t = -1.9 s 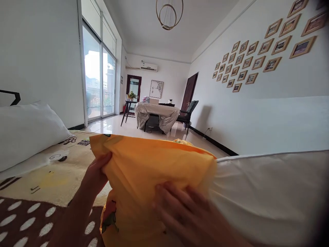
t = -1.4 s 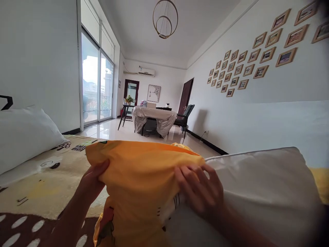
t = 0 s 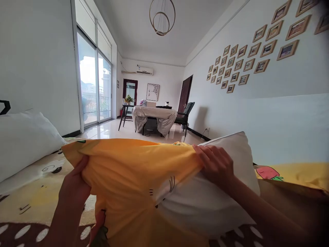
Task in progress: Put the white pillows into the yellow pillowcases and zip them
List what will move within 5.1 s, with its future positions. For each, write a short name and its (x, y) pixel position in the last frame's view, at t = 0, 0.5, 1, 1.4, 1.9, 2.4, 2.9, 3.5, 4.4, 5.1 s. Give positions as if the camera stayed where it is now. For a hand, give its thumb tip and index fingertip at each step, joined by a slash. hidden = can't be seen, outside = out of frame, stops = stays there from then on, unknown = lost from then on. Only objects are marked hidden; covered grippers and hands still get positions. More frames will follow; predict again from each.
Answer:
yellow printed pillowcase: (131, 187) (132, 187) (134, 185) (134, 185) (134, 185) (137, 186) (139, 186) (144, 189) (140, 190) (137, 189)
white pillow: (203, 196) (203, 201) (205, 199) (206, 200) (207, 200) (208, 200) (210, 201) (205, 196) (193, 192) (200, 184)
left hand: (90, 156)/(90, 152) (92, 154)/(94, 148) (88, 154)/(92, 152) (87, 157)/(88, 151) (91, 154)/(92, 153) (91, 156)/(93, 158) (108, 183)/(107, 173) (115, 171)/(115, 176) (125, 176)/(124, 175) (116, 172)/(114, 176)
right hand: (200, 152)/(191, 145) (188, 167)/(181, 166) (213, 166)/(204, 163) (211, 166)/(202, 163) (211, 168)/(203, 163) (215, 168)/(205, 164) (214, 167)/(205, 165) (212, 162)/(203, 160) (201, 174)/(196, 164) (195, 245)/outside

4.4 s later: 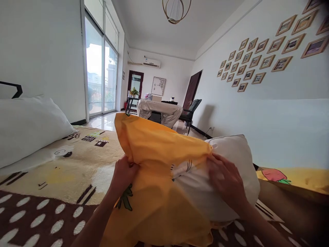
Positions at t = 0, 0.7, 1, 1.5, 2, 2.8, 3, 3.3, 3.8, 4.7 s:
yellow printed pillowcase: (152, 180) (148, 178) (143, 184) (154, 205) (152, 207) (151, 208) (146, 210) (146, 212) (144, 202) (150, 209)
white pillow: (206, 185) (211, 179) (201, 171) (192, 166) (192, 167) (190, 168) (190, 171) (194, 172) stops
left hand: (137, 165)/(136, 164) (131, 160)/(128, 164) unknown
right hand: (212, 170)/(208, 160) (199, 233)/(196, 235) (215, 210)/(221, 220) (196, 184)/(208, 192) (196, 183)/(206, 191) (201, 195)/(207, 200) (214, 230)/(206, 220) (216, 246)/(205, 216) (216, 211)/(211, 207) (201, 218)/(194, 206)

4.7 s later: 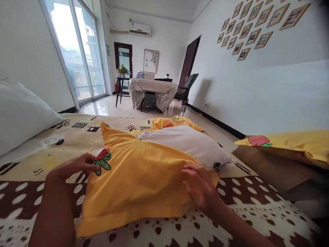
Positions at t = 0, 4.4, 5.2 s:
yellow printed pillowcase: (141, 180) (159, 175) (156, 176)
white pillow: (182, 144) (197, 152) (195, 151)
left hand: (103, 166)/(100, 168) (106, 212)/(107, 202) unknown
right hand: (187, 181)/(182, 172) (153, 205)/(151, 207) (145, 217)/(146, 218)

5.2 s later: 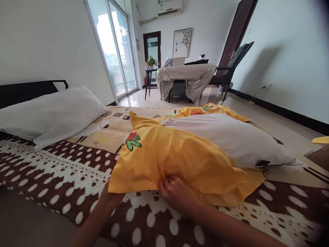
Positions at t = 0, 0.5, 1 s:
yellow printed pillowcase: (177, 159) (180, 157) (182, 153)
right hand: (165, 189)/(165, 190) (132, 170)/(135, 171) (133, 173)/(136, 174)

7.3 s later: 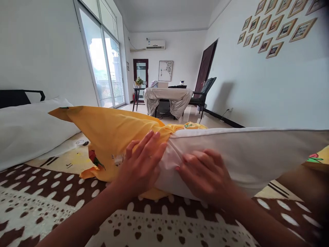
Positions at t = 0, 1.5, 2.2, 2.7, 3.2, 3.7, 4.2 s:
yellow printed pillowcase: (117, 137) (128, 133) (122, 136) (118, 143) (107, 166) (127, 158) (125, 157)
white pillow: (206, 158) (210, 155) (206, 156) (217, 166) (217, 181) (220, 179) (216, 175)
left hand: (152, 160)/(164, 143) (184, 133)/(185, 135) (179, 139)/(181, 137) (158, 154)/(159, 153) (162, 203)/(166, 204) (123, 141)/(117, 130) (116, 134)/(105, 138)

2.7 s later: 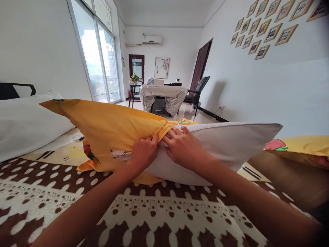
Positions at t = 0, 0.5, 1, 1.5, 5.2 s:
yellow printed pillowcase: (116, 134) (107, 153) (125, 144) (123, 144) (151, 135)
white pillow: (200, 151) (200, 162) (200, 157) (198, 155) (169, 181)
left hand: (152, 144)/(153, 143) (155, 182)/(158, 183) (121, 130)/(115, 122) (114, 125)/(104, 129) (145, 162)/(144, 163)
right hand: (166, 144)/(165, 141) (162, 135)/(160, 140) (177, 111)/(181, 118) (179, 118)/(178, 117) (181, 137)/(177, 138)

